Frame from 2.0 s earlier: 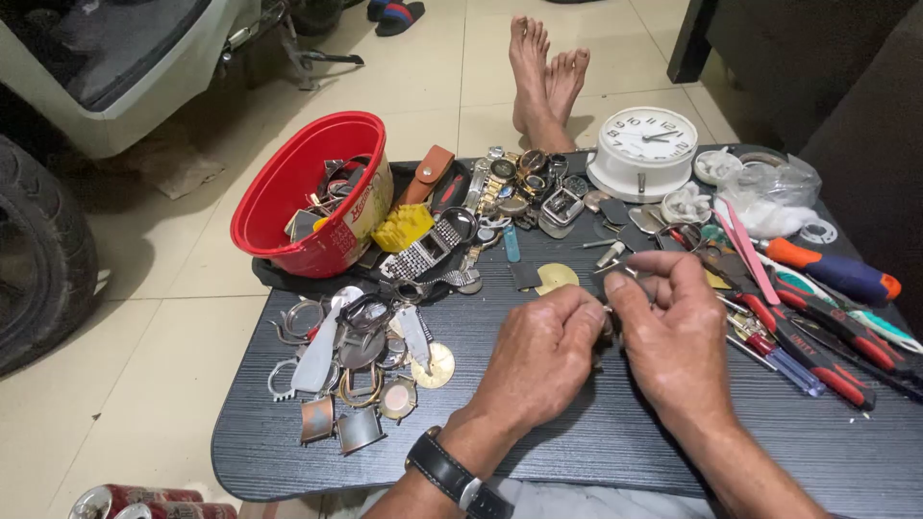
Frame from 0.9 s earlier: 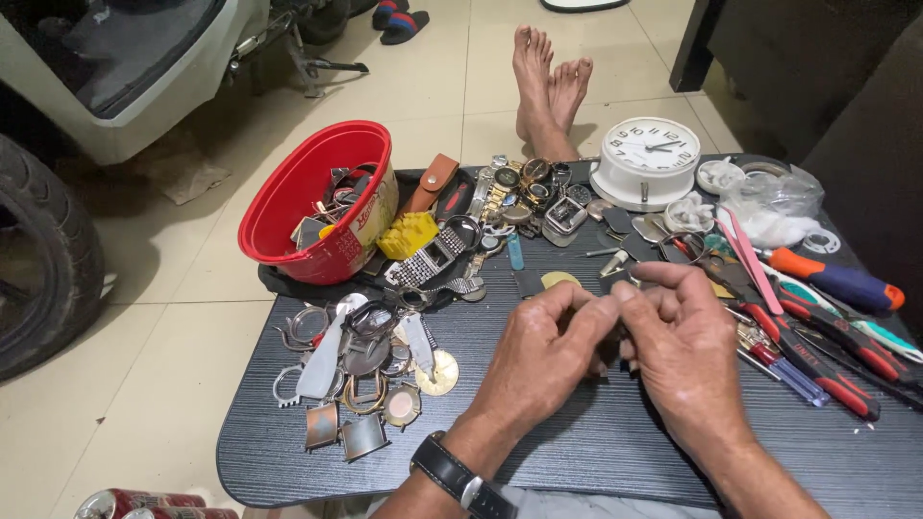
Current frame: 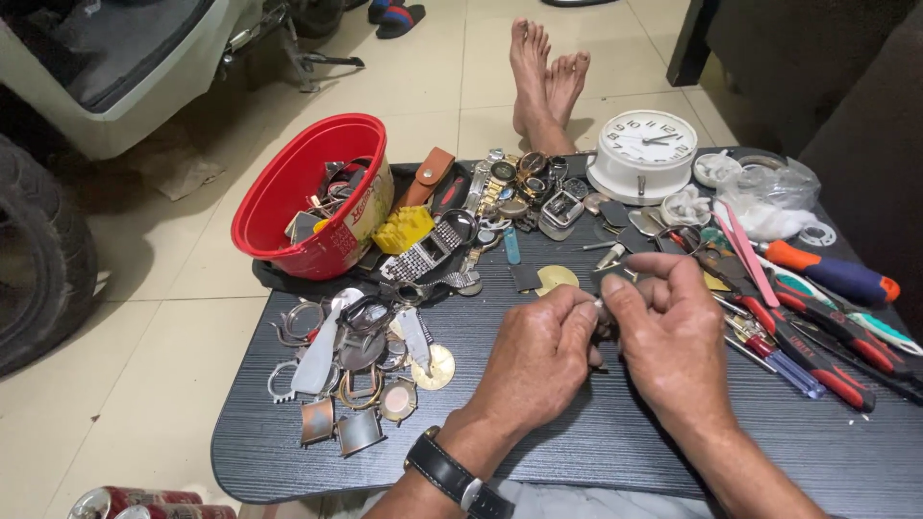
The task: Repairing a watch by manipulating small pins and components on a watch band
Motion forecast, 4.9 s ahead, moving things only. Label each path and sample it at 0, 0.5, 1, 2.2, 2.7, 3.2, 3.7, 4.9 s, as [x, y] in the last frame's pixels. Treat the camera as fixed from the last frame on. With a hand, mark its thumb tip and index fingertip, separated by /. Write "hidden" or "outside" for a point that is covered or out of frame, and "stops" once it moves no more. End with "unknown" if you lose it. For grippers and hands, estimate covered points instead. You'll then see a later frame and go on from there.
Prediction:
dark piece of sandpaper: [614, 278] [612, 278] [639, 270] [617, 283] [616, 276] [618, 277] [625, 281] [619, 274]
right hand: [614, 288]/[627, 267] [611, 293]/[625, 268] [652, 264]/[662, 249] [614, 294]/[627, 269] [617, 288]/[635, 268] [618, 288]/[638, 267] [623, 294]/[642, 271] [619, 288]/[629, 266]

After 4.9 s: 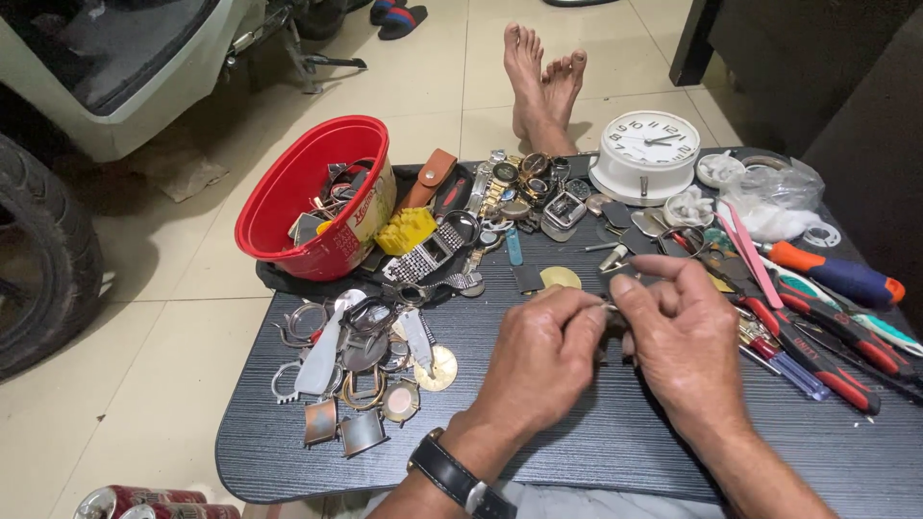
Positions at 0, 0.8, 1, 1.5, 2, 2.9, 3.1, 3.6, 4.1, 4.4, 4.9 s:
small metal watch part: [609, 308] [601, 303] [601, 307] [600, 304] [606, 310] hidden hidden hidden hidden [593, 333] [602, 303]
left hand: [593, 316]/[600, 319] [588, 311]/[602, 322] [585, 310]/[592, 318] [583, 312]/[596, 326] [590, 314]/[597, 334] [603, 313]/[597, 334] [593, 307]/[588, 327] [593, 304]/[586, 330] [587, 301]/[574, 333] [587, 301]/[579, 333] [589, 306]/[597, 325]

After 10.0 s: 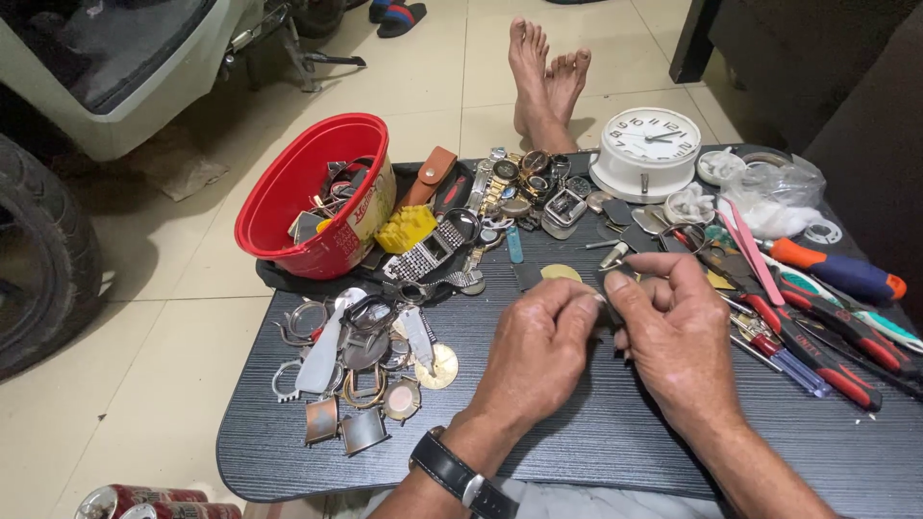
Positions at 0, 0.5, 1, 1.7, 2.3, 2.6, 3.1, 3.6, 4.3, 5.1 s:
small metal watch part: [600, 300] [602, 301] [610, 315] [610, 310] [613, 315] [603, 305] stops
left hand: [586, 305]/[595, 314] [588, 306]/[602, 318] [608, 317]/[601, 338] [593, 317]/[609, 323] [597, 321]/[606, 324] [589, 314]/[596, 314] stops
right hand: [614, 286]/[624, 271] [617, 286]/[627, 271] [616, 286]/[617, 267] [625, 288]/[635, 261] [625, 286]/[645, 267] [622, 292]/[638, 269] stops

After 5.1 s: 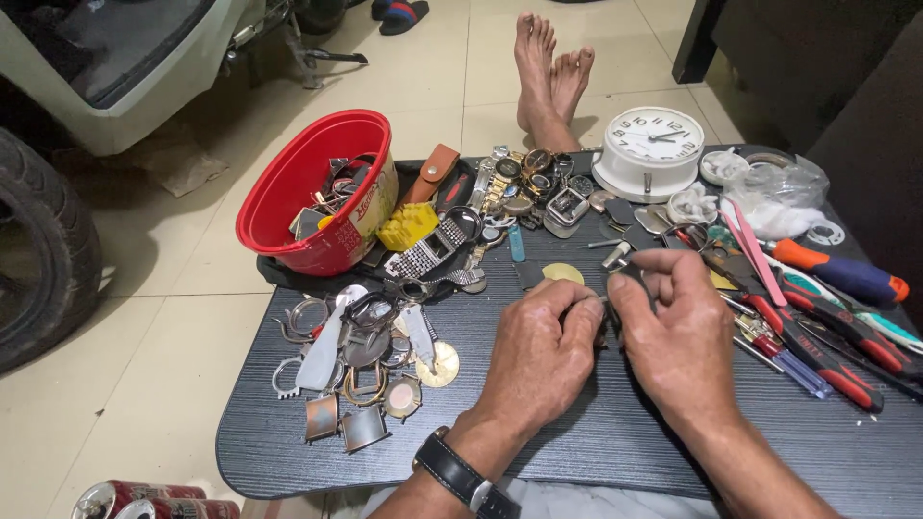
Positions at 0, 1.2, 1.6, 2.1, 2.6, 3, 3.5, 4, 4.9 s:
dark piece of sandpaper: [623, 275] [628, 274] [625, 283] [621, 283] [619, 280] [621, 274] [630, 304] [627, 290] [623, 295]
right hand: [620, 287]/[633, 266] [624, 287]/[636, 267] [623, 298]/[633, 276] [620, 295]/[631, 277] [618, 292]/[631, 270] [620, 285]/[634, 267] [632, 308]/[645, 283] [629, 297]/[644, 274] [621, 303]/[631, 284]

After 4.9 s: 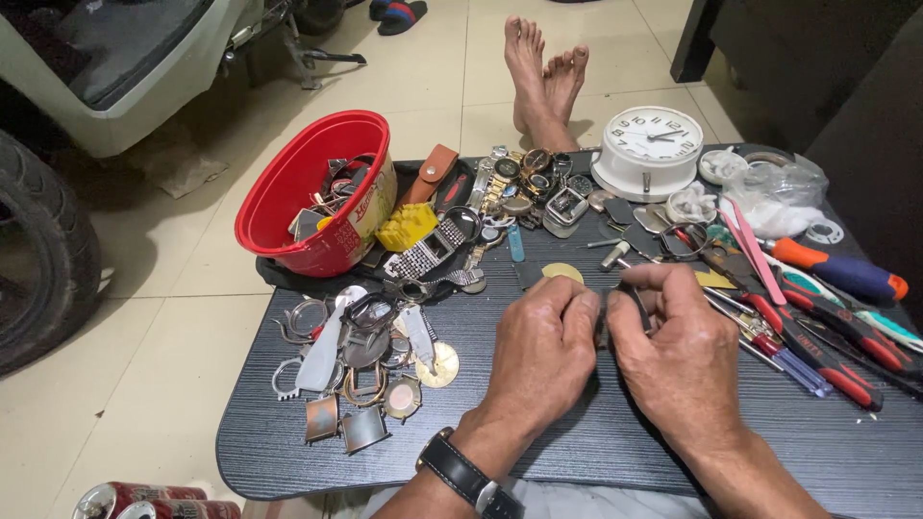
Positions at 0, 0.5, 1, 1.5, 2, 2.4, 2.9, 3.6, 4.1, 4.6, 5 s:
dark piece of sandpaper: [623, 294] [624, 293] [625, 288] [622, 286] [623, 283] [621, 285] [621, 281] [625, 272] [623, 272] [623, 272] [636, 286]
right hand: [621, 302]/[631, 284] [620, 301]/[632, 285] [623, 297]/[632, 276] [619, 294]/[627, 276] [619, 293]/[633, 271] [620, 297]/[629, 274] [617, 287]/[629, 271] [622, 278]/[633, 266] [617, 280]/[630, 265] [620, 279]/[632, 264] [645, 269]/[660, 256]

